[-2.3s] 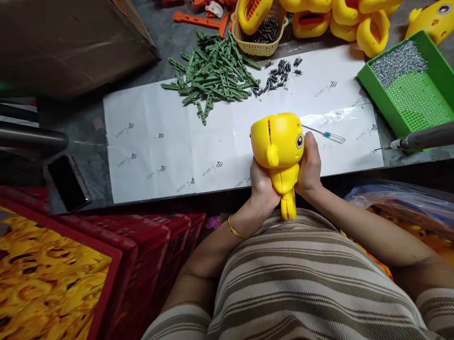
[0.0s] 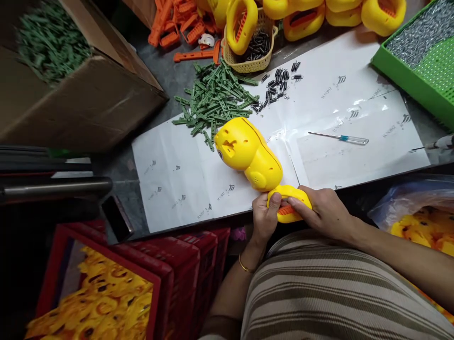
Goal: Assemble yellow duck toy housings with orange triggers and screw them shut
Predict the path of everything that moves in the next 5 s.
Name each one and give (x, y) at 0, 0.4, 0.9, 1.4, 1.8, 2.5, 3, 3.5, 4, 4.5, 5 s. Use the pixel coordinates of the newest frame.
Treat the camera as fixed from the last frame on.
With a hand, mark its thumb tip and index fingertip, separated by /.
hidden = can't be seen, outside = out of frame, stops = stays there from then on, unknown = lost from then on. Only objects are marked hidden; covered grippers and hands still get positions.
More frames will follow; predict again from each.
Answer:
yellow duck toy with orange trigger: (258, 165) (261, 189) (277, 199) (292, 197) (291, 198) (294, 199) (296, 199) (299, 203) (291, 203) (304, 203) (305, 196)
small screwdriver with clear blue handle: (340, 138) (340, 138) (340, 138) (340, 138) (340, 138) (339, 138) (338, 171) (334, 171) (331, 171) (338, 107) (338, 107)
left hand: (276, 193)/(285, 199) (260, 200)/(269, 178) (292, 222)/(290, 204) (273, 208)/(273, 180) (275, 184)/(273, 157) (278, 184)/(279, 164) (288, 189)/(282, 164) (300, 179)/(293, 164) (276, 187)/(282, 166) (313, 219)/(299, 169) (311, 189)/(287, 159)
right hand: (286, 199)/(295, 206) (294, 222)/(308, 225) (298, 207)/(296, 172) (285, 206)/(280, 166) (280, 182)/(271, 173) (338, 144)/(332, 140) (367, 173)/(340, 179) unknown

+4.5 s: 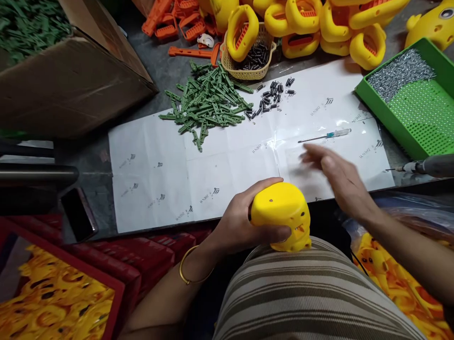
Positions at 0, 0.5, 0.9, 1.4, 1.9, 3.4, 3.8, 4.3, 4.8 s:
yellow duck toy with orange trigger: (285, 215) (287, 208) (291, 209) (296, 205) (300, 204) (299, 203) (282, 176) stops
left hand: (291, 232)/(284, 182) (293, 203)/(274, 170) (308, 219)/(296, 201) (314, 229)/(302, 211) (314, 229)/(301, 211) (320, 239)/(306, 218) (272, 204)/(266, 199) (269, 178)/(253, 143) (270, 180)/(251, 144)
right hand: (317, 159)/(302, 144) (302, 155)/(282, 151) (315, 159)/(285, 162) (329, 165)/(295, 165) unknown

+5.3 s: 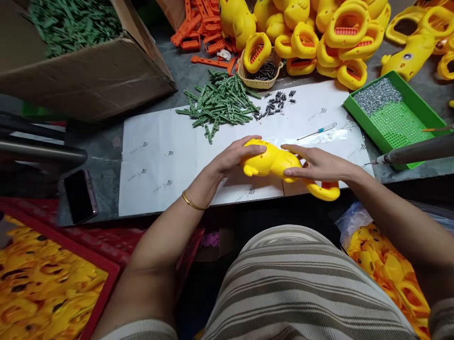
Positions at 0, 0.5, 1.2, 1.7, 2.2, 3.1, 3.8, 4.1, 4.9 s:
yellow duck toy with orange trigger: (282, 165) (287, 164) (298, 193) (286, 194) (267, 195) (285, 168) (284, 165) (284, 164) (272, 171)
left hand: (268, 149)/(264, 138) (261, 150)/(260, 135) (294, 207)/(280, 191) (281, 207)/(269, 199) (244, 205)/(246, 172) (293, 187)/(295, 192) (284, 194)/(281, 200) (270, 180)/(281, 181) (265, 158)/(279, 155)
right hand: (283, 172)/(277, 150) (287, 172)/(283, 159) (317, 157)/(297, 150) (304, 154)/(283, 151) (274, 214)/(271, 179) unknown

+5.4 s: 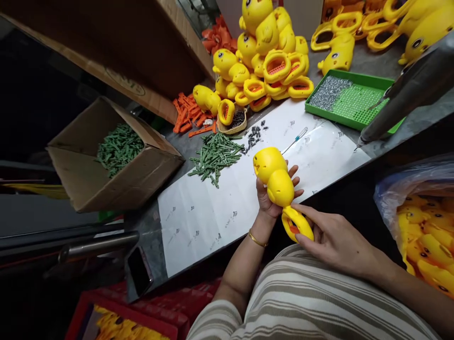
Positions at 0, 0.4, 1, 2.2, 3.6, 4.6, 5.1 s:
yellow duck toy with orange trigger: (279, 187) (296, 185) (348, 150) (316, 173) (322, 175) (330, 175) (328, 175)
gray electric screwdriver: (407, 94) (407, 94) outside outside outside outside hidden
left hand: (260, 175)/(287, 163) (286, 167)/(299, 162) (364, 158)/(366, 127) (309, 158)/(312, 154) (323, 154)/(319, 157) (332, 154)/(329, 157) (335, 155)/(332, 157)
right hand: (297, 233)/(287, 207) (380, 160)/(392, 130) outside/(446, 27) outside (444, 63)/(444, 59) outside unknown

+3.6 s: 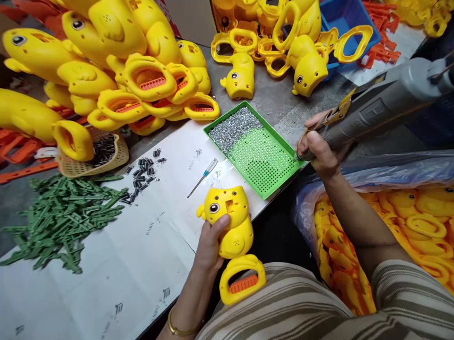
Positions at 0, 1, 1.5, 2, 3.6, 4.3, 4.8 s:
yellow duck toy with orange trigger: (234, 236) (241, 236) (238, 238) (238, 238) (240, 237) (237, 241) (234, 247)
gray electric screwdriver: (379, 106) (346, 154) hidden hidden (353, 120) (280, 172) (192, 233)
left hand: (229, 213)/(235, 204) (239, 213)/(244, 205) (240, 216)/(245, 206) (240, 213)/(245, 204) (245, 214)/(245, 204) (243, 220)/(243, 202) (242, 219)/(243, 204)
right hand: (308, 133)/(309, 125) (319, 145)/(321, 129) unknown

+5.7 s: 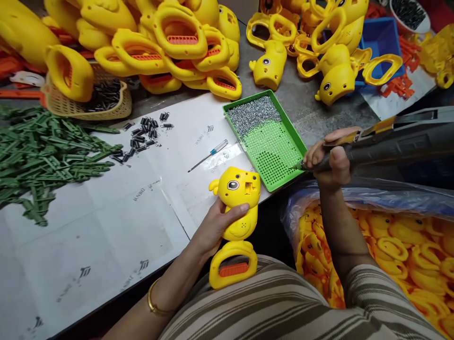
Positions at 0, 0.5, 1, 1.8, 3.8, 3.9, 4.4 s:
yellow duck toy with orange trigger: (238, 221) (237, 220) (238, 220) (239, 221) (241, 211) stops
gray electric screwdriver: (394, 144) (382, 137) (347, 200) (355, 204) hidden hidden (398, 172)
left hand: (250, 205)/(245, 193) (250, 209)/(246, 194) (249, 211)/(245, 192) (250, 211)/(243, 191) (253, 226)/(245, 195) (253, 225)/(244, 194) (254, 222)/(243, 196)
right hand: (334, 145)/(330, 144) (321, 146)/(320, 143) (365, 225)/(334, 185) (328, 227)/(306, 190) unknown

